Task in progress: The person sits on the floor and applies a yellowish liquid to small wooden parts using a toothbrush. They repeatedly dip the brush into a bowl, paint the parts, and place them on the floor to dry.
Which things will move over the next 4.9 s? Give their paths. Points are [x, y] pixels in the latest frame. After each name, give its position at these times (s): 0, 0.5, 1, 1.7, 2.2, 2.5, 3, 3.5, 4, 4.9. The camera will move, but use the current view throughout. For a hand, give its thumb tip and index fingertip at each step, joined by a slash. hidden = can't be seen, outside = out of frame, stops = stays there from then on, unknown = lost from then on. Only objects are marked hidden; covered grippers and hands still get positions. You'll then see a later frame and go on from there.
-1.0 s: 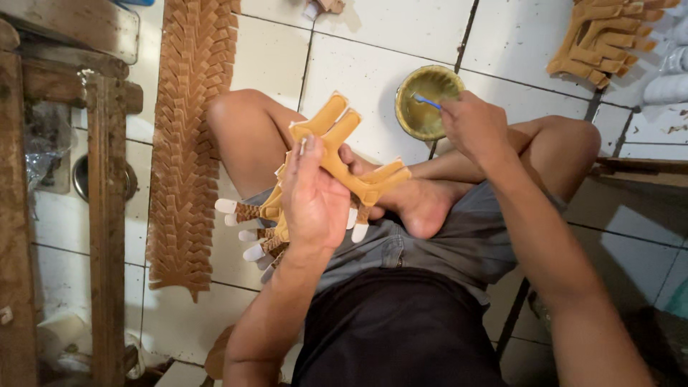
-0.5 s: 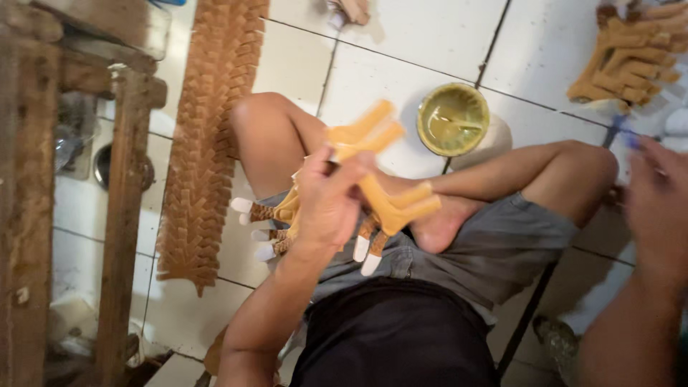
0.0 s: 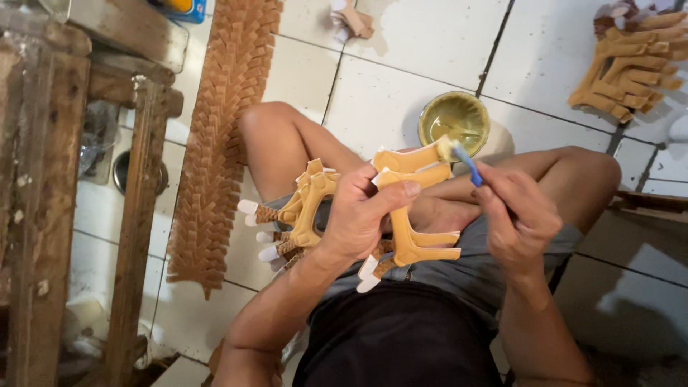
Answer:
blue toothbrush: [468, 162] [510, 140] [479, 177] [512, 188] [494, 175] [486, 175] [473, 171] [500, 177] [472, 174] [503, 136]
pair of tan branched strap pieces: [401, 210] [400, 212] [406, 200] [409, 185] [389, 167] [391, 168] [384, 170] [374, 166] [373, 170] [380, 149]
left hand: [411, 188]/[418, 159] [405, 187]/[414, 154] [412, 178]/[415, 140] [409, 163]/[405, 124] [426, 198]/[430, 180] [418, 186]/[423, 169] [418, 192]/[426, 168] [407, 184]/[416, 161] [406, 183]/[417, 161] [397, 176]/[404, 159]
right hand: [488, 184]/[488, 165] [517, 169]/[519, 151] [492, 194]/[490, 180] [493, 201]/[493, 185] [476, 196]/[474, 178] [474, 195]/[475, 172] [490, 190]/[489, 175] [511, 191]/[505, 183] [492, 192]/[495, 179] [524, 159]/[525, 146]

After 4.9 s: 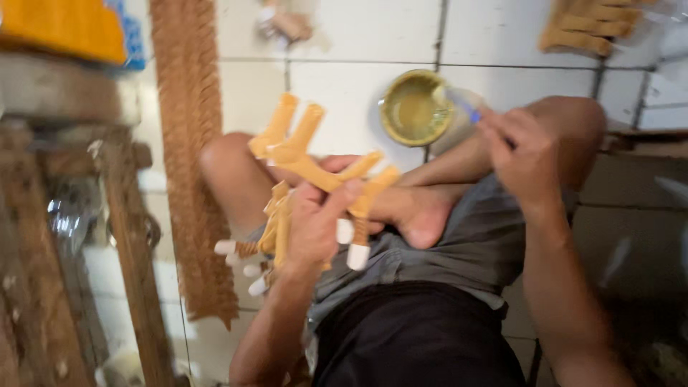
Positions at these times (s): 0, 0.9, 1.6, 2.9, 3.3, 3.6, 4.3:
blue toothbrush: [466, 108] [576, 50] [557, 58] [562, 49] [539, 56] [537, 62] [482, 155]
pair of tan branched strap pieces: [318, 172] outside outside outside stops
pair of tan branched strap pieces: [281, 224] [281, 224] [281, 224] [281, 224] [288, 232] [284, 230] [378, 156]
left hand: [356, 185]/[362, 163] outside outside [360, 112]/[354, 86] [298, 243]/[274, 227] [282, 238]/[268, 239] [381, 161]/[378, 139]
right hand: [492, 127]/[491, 113] [580, 73]/[574, 73] [563, 73]/[562, 74] [567, 69]/[569, 67] [548, 77]/[554, 69] [546, 81]/[552, 73] [464, 175]/[461, 160]

